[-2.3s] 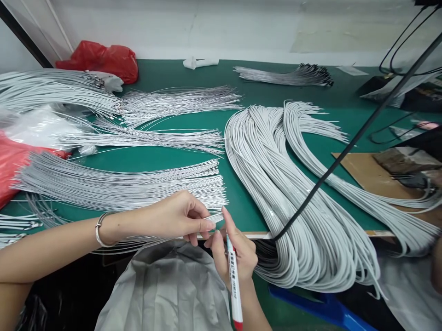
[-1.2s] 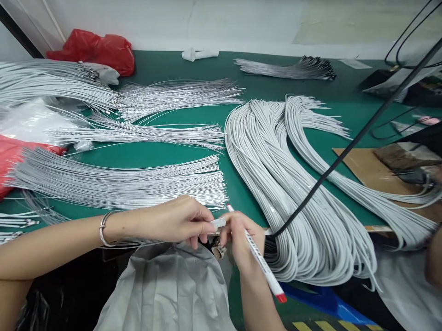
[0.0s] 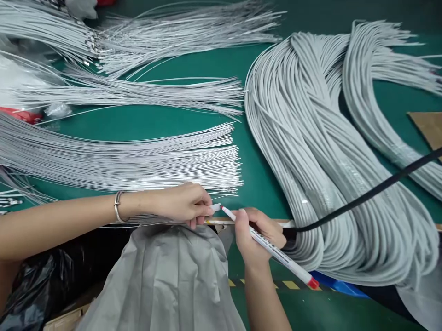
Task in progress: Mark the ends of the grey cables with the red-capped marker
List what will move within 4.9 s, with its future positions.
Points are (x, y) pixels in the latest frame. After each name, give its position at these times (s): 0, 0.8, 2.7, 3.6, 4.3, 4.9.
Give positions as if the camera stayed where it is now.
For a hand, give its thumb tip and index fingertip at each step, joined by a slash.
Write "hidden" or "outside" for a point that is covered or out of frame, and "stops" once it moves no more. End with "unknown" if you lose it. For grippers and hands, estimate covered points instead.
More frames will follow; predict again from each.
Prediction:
red-capped white marker: (271, 249) (273, 252) (281, 253) (303, 248) (268, 236) (291, 278)
small bunch of thin grey cables: (152, 222) (153, 222) (10, 99) hidden hidden hidden
small bunch of thin grey cables: hidden hidden hidden (140, 151) (118, 169) (144, 220)
left hand: (216, 213)/(204, 223) (216, 214)/(204, 224) (72, 101)/(105, 113) (168, 148)/(158, 148) (159, 161)/(160, 176) (218, 226)/(188, 239)
right hand: (238, 209)/(233, 225) (239, 211)/(234, 230) (235, 199)/(227, 184) (273, 200)/(267, 192) (242, 210)/(229, 179) (262, 212)/(253, 189)

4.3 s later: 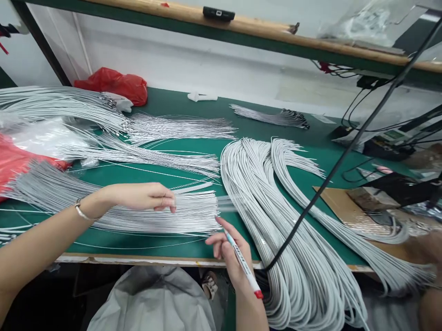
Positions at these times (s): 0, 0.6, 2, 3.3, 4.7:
red-capped white marker: (242, 261) (256, 288) (247, 294) (239, 290) (250, 281)
small bunch of thin grey cables: (148, 208) (162, 245) (159, 263) (160, 259) (161, 257)
left hand: (177, 204)/(171, 216) (211, 245)/(192, 258) (215, 266)/(204, 278) (216, 264)/(204, 275) (213, 251)/(203, 262)
right hand: (224, 240)/(216, 222) (235, 241)/(230, 228) (214, 251)/(219, 271) (214, 247)/(218, 271) (229, 246)/(221, 255)

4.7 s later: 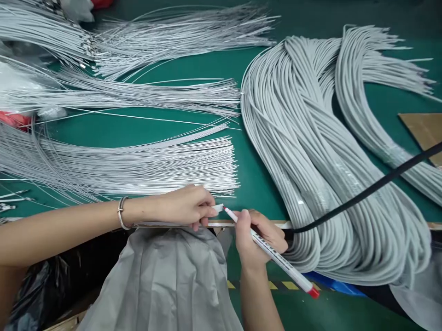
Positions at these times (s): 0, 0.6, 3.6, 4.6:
red-capped white marker: (272, 254) (272, 255) (263, 227) (278, 242)
small bunch of thin grey cables: (155, 224) (155, 224) (75, 72) (144, 100)
left hand: (221, 214)/(208, 225) (221, 214)/(207, 226) (105, 76)/(124, 82) (187, 122)/(185, 119)
right hand: (243, 210)/(232, 220) (240, 211)/(233, 225) (246, 204)/(237, 195) (260, 197)/(249, 195)

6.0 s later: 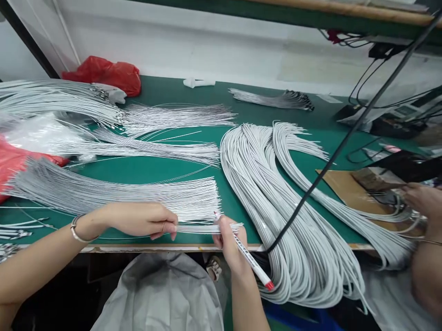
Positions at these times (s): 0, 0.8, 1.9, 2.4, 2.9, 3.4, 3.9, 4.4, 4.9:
red-capped white marker: (247, 255) (242, 298) (247, 282) (247, 276) (247, 276) (241, 277) (244, 271) (242, 285) (221, 283)
small bunch of thin grey cables: (148, 234) (157, 248) (156, 249) (155, 249) (152, 252) (155, 253) (152, 253) (153, 243) (153, 245)
left hand: (180, 230)/(171, 244) (212, 234)/(199, 251) (217, 248)/(203, 258) (210, 246)/(199, 260) (212, 245)/(200, 257) (207, 245)/(199, 262) (207, 243)/(197, 257) (215, 232)/(203, 247) (217, 229)/(206, 246)
right hand: (223, 219)/(221, 238) (219, 246)/(222, 221) (213, 241)/(218, 259) (212, 239)/(217, 257) (210, 243)/(212, 252) (209, 237)/(215, 253) (210, 232)/(218, 253) (221, 236)/(219, 216) (212, 239)/(219, 215)

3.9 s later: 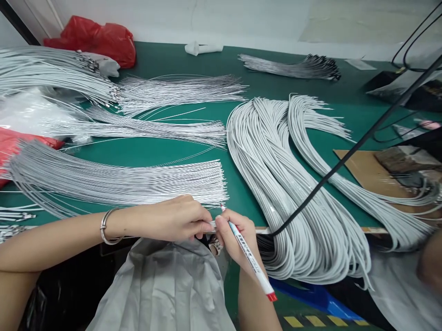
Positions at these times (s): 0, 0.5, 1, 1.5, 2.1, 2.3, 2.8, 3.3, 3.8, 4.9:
red-capped white marker: (249, 255) (246, 269) (225, 267) (250, 263) (249, 277) (247, 279) (268, 246) (257, 244) (259, 246) hidden
small bunch of thin grey cables: (152, 237) (152, 229) (152, 230) (155, 232) (157, 225) (162, 224) (167, 225) (167, 224) (166, 224) hidden
left hand: (210, 227)/(199, 241) (219, 217)/(206, 232) (221, 214)/(209, 231) (217, 234)/(200, 242) (223, 219)/(208, 233) (227, 219)/(214, 233) (216, 220)/(206, 228) stops
right hand: (213, 216)/(221, 236) (225, 220)/(223, 199) (215, 223)/(224, 200) (216, 218)/(223, 239) (226, 225)/(222, 203) (226, 227)/(224, 205) (246, 215)/(240, 222) (231, 213)/(228, 225) (231, 216)/(228, 230) unknown

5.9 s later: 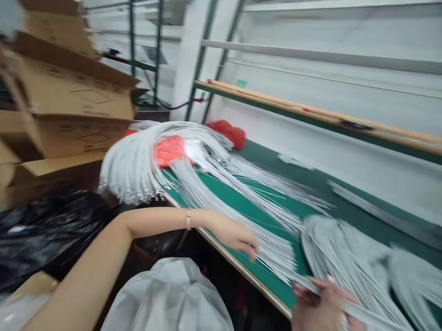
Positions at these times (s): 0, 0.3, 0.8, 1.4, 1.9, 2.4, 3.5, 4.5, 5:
red-capped white marker: hidden (335, 322) (340, 313) (346, 324) outside (339, 293) (344, 317) (346, 324) (334, 316)
small bunch of thin grey cables: (266, 258) (282, 192) (254, 181) (254, 184) hidden hidden hidden hidden hidden
small bunch of thin grey cables: hidden hidden hidden hidden (239, 201) (257, 218) (259, 228) (255, 236) (255, 236)
left hand: (256, 265)/(247, 264) (266, 196)/(272, 206) (265, 191)/(262, 189) (259, 217)/(252, 212) (260, 213)/(251, 215) (268, 227)/(255, 228) (299, 256)/(278, 254) (304, 266)/(291, 269) (306, 269)/(289, 271)

